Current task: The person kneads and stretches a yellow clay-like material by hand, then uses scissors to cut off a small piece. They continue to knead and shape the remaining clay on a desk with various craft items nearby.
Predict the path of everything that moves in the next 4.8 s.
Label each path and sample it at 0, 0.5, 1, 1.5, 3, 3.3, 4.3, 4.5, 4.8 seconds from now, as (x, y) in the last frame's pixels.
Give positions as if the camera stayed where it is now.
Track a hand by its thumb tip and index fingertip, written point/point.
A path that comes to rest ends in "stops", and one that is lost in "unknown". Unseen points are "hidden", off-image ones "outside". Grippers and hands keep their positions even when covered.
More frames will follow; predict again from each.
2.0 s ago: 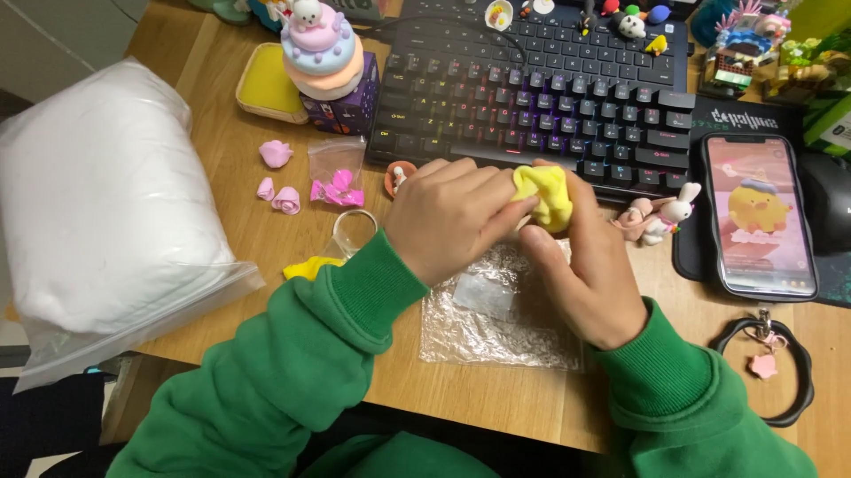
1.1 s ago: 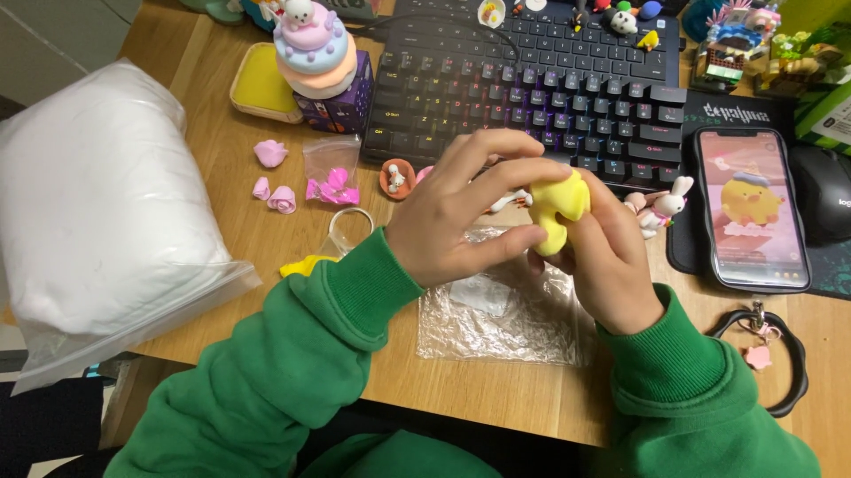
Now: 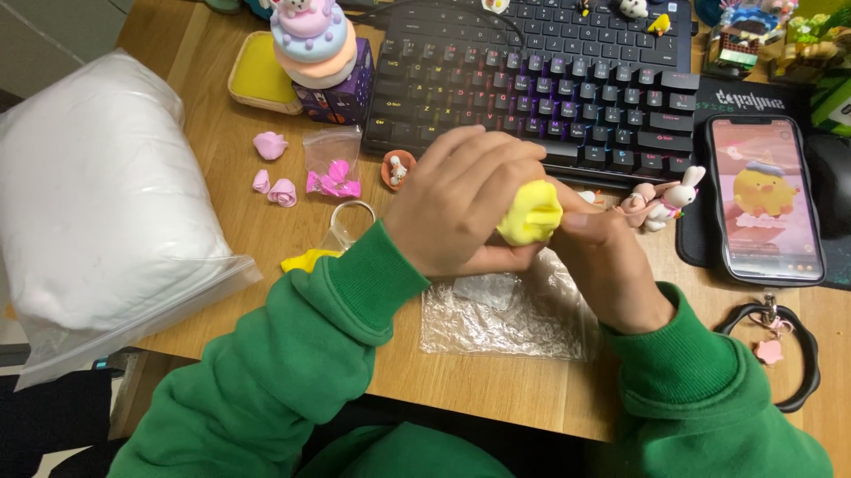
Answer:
pale yellow clay lump: (531, 214) (520, 180) (522, 189) (542, 168) (523, 202) (529, 209) (547, 189) (555, 176) (553, 155)
left hand: (544, 237)/(539, 171) (529, 195)/(515, 166) (518, 196)/(513, 217) (515, 177)/(541, 135) (499, 181)/(523, 117) (497, 203)/(537, 132) (548, 234)/(546, 151) (536, 213)/(529, 136) (523, 175)/(505, 109)
right hand: (563, 216)/(510, 193) (561, 197)/(548, 156) (539, 192)/(548, 177) (575, 169)/(596, 141) (497, 223)/(517, 161) (514, 209)/(535, 184) (567, 181)/(568, 175) (603, 162)/(593, 184) (627, 155)/(581, 149)

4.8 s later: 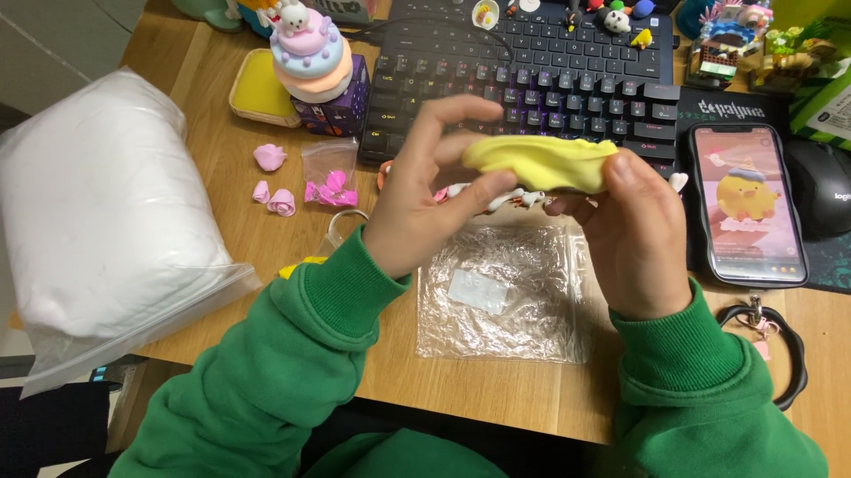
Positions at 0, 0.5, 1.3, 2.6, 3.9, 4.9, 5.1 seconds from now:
pale yellow clay lump: (543, 162) (535, 179) (535, 200) (528, 229) (541, 191) (530, 211) (518, 223)
left hand: (514, 181)/(495, 118) (516, 182)/(527, 143) (537, 222)/(553, 150) (519, 241)/(530, 217) (464, 181)/(476, 162) (511, 235)/(528, 192) (514, 234)/(523, 189)
right hand: (613, 160)/(570, 156) (568, 194)/(507, 172) (544, 196)/(538, 180) (533, 226)/(521, 225) (604, 191)/(655, 150) (554, 210)/(516, 212) (530, 219)/(512, 202)

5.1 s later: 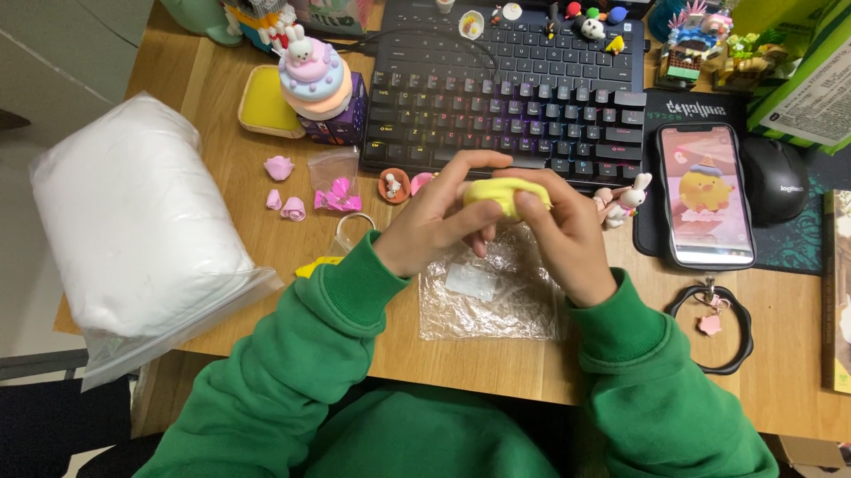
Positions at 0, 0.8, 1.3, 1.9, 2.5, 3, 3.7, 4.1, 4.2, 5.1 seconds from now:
pale yellow clay lump: (507, 198) (527, 160) (506, 207) (516, 182) (502, 229) (506, 213) (523, 196) (512, 216) (510, 218) (539, 198)
left hand: (502, 208)/(511, 162) (435, 140)/(462, 120) (495, 225)/(517, 159) (458, 186)/(489, 155) (503, 262)/(533, 167) (493, 212)/(528, 183) (444, 172)/(488, 131) (494, 225)/(503, 151) (495, 224)/(508, 155) (466, 170)/(488, 143)
right hand: (519, 193)/(500, 176) (612, 162)/(611, 148) (496, 224)/(503, 185) (563, 185)/(560, 171) (480, 257)/(494, 203) (493, 223)/(503, 206) (550, 224)/(590, 150) (491, 237)/(520, 167) (490, 234)/(511, 185) (584, 202)/(590, 228)

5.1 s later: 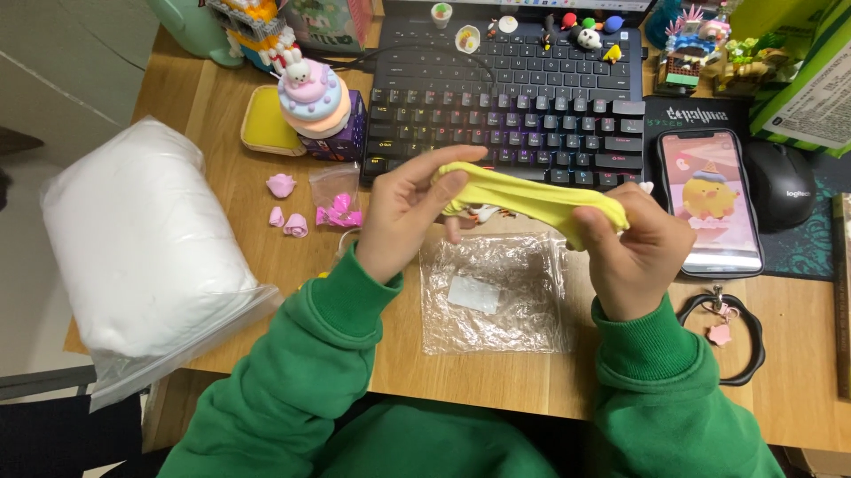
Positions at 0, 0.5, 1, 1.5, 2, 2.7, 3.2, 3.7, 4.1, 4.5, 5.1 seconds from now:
pale yellow clay lump: (532, 200) (501, 231) (518, 214) (502, 207) (494, 202) (527, 191) (489, 198) (502, 211) (502, 208) (496, 200) (485, 184)
left hand: (458, 175)/(479, 148) (504, 204)/(525, 163) (515, 242)/(522, 196) (472, 199)/(503, 181) (490, 217)/(491, 170) (485, 215)/(509, 158) (494, 219)/(495, 179) (501, 232)/(516, 167) (494, 210)/(506, 184) (490, 204)/(497, 184) (479, 199)/(479, 153)
right hand: (576, 203)/(584, 229) (495, 228)/(481, 215) (514, 208)/(508, 255) (514, 209)/(484, 198) (502, 231)/(530, 152) (543, 192)/(550, 164) (485, 222)/(491, 165) (507, 214)/(500, 192) (512, 217)/(478, 190) (505, 213)/(497, 176) (501, 206)/(478, 147)

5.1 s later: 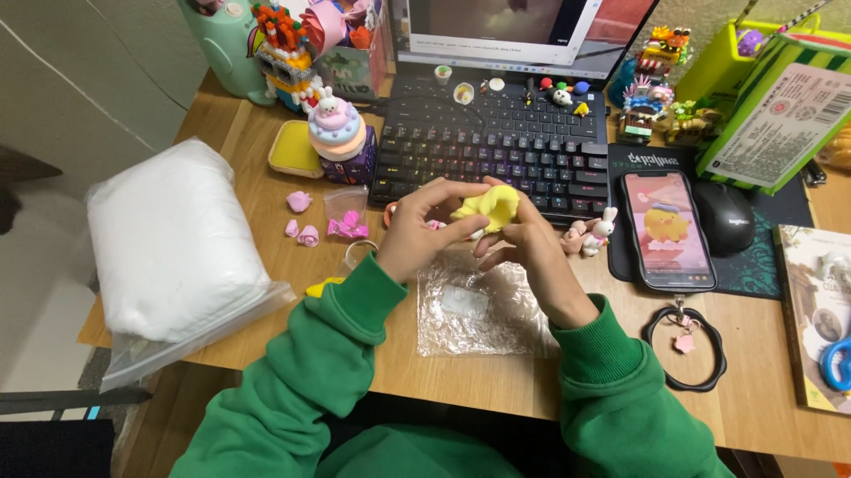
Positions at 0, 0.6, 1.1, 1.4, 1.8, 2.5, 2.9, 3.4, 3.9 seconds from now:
pale yellow clay lump: (489, 208) (495, 217) (491, 221) (477, 219) (485, 226) (488, 268) (465, 276) (478, 271) (489, 271)
bright yellow clay in small bag: (323, 287) (323, 287) (323, 287) (323, 287) (323, 287) (323, 287) (323, 287) (367, 281) (444, 274)
left hand: (484, 221)/(485, 183) (484, 236)/(478, 177) (488, 233)/(484, 192) (470, 217)/(463, 191) (469, 212)/(479, 195) (469, 259)/(473, 268) (356, 299)/(343, 246) (382, 286)/(372, 248) (438, 248)/(442, 218)
right hand: (503, 225)/(484, 180) (490, 230)/(478, 203) (506, 246)/(499, 175) (485, 242)/(487, 209) (492, 240)/(495, 223) (484, 280)/(495, 242) (475, 274)/(482, 258) (486, 272)/(517, 255) (494, 270)/(507, 257)

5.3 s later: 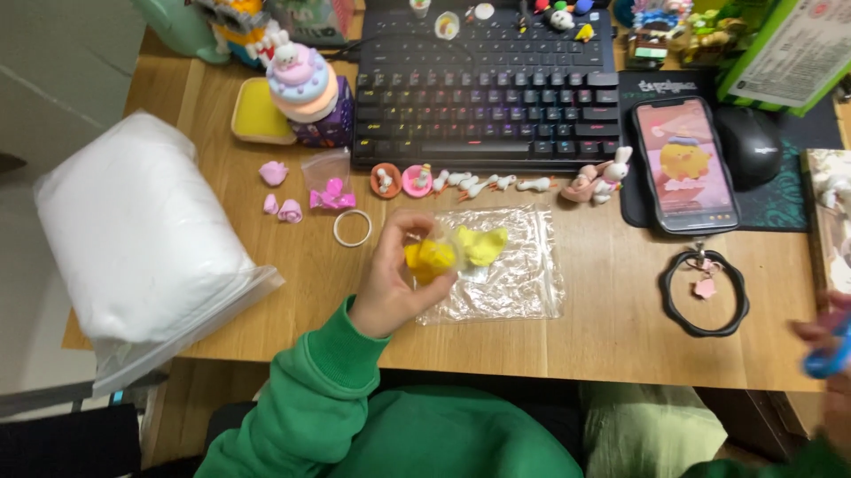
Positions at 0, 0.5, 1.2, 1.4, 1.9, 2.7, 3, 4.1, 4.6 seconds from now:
pink and blue scissors: (835, 353) (504, 286) (501, 284) (508, 281) (503, 274) (502, 269) (500, 267) (493, 275) (490, 274)
left hand: (448, 275)/(434, 229) (446, 264)/(446, 225) (453, 280)/(452, 222) (441, 265)/(454, 230) (444, 263)/(456, 246) (437, 251)/(445, 235) (435, 247)/(447, 230) (453, 278)/(466, 256) (449, 285)/(455, 255)
right hand: (815, 340)/(829, 294) (558, 330)/(538, 291) (557, 324)/(539, 279) (560, 322)/(543, 281) (547, 313)/(531, 274) (538, 293)/(524, 266) (538, 289)/(523, 264) (538, 284)/(516, 268) (532, 283)/(515, 269)

